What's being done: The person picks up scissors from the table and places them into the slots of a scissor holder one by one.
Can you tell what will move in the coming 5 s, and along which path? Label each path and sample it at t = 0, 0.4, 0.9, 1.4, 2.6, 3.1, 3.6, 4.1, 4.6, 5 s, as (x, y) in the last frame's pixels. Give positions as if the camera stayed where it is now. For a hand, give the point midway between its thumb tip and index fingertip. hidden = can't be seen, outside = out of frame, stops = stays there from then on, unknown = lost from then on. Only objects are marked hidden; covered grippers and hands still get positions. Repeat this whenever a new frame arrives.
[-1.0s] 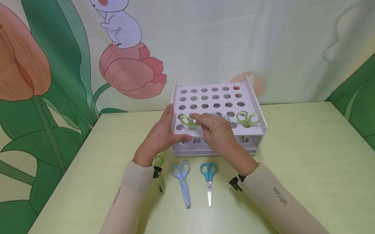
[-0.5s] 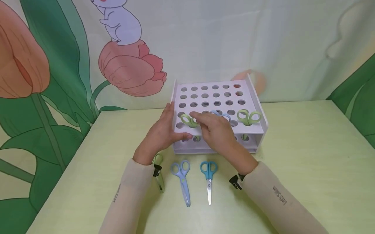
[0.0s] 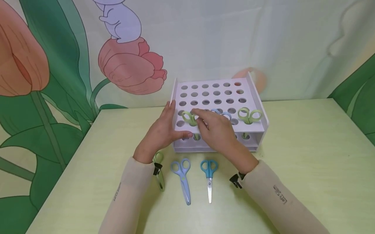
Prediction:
teal-handled scissors: (210, 177) (210, 177) (210, 177) (210, 177) (210, 177) (210, 177) (210, 178) (212, 175) (213, 170) (219, 162)
right hand: (194, 115) (195, 115) (206, 117) (213, 142) (213, 159) (211, 160) (210, 164) (212, 161) (211, 153) (216, 146)

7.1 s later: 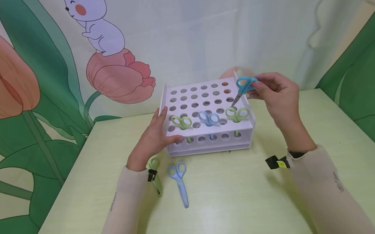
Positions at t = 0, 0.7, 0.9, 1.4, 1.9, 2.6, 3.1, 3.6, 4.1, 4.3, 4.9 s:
teal-handled scissors: (242, 90) (237, 100) (236, 103) (234, 105) stops
right hand: (248, 83) (239, 93) (238, 96) (235, 101) (235, 101) (240, 91) (199, 132) (183, 156) (182, 158) (181, 161) (189, 173)

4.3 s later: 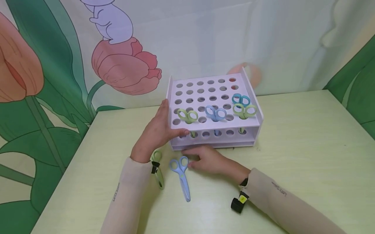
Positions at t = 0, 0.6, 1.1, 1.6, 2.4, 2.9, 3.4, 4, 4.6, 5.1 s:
light blue scissors: (182, 175) (185, 181) (193, 183) (194, 180) (195, 179) (199, 169) (202, 157) (223, 99) (230, 79) (219, 93)
right hand: (185, 156) (193, 168) (196, 171) (199, 172) (202, 167) (201, 153) (204, 142) (231, 87) (238, 70) (222, 84)

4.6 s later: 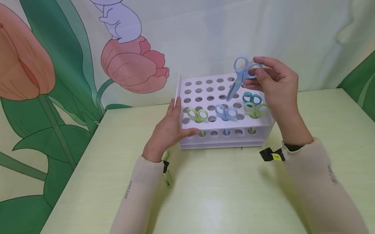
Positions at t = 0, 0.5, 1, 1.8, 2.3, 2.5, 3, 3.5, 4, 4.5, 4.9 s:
light blue scissors: (240, 78) (228, 93) (225, 101) stops
left hand: (189, 114) (189, 115) (190, 115) (189, 115) (189, 114) (190, 115) (191, 115) (190, 114) (177, 118) (158, 144) (159, 155)
right hand: (249, 68) (231, 83) (227, 96) (226, 100) (253, 83) (253, 95) (252, 105) stops

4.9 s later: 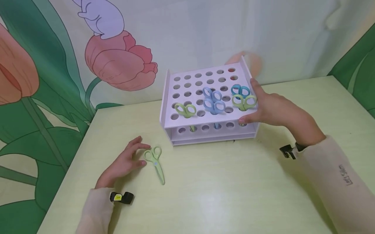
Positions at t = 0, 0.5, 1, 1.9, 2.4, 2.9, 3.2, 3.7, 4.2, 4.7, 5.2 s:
light green scissors: (156, 162) (156, 162) (152, 157) (150, 130) (144, 105) (146, 89) (160, 88) (175, 87) (184, 91) (189, 97) (190, 100)
left hand: (152, 152) (152, 153) (147, 148) (141, 120) (134, 101) (136, 86) (146, 80) (161, 79) (171, 83) (179, 91) (180, 95)

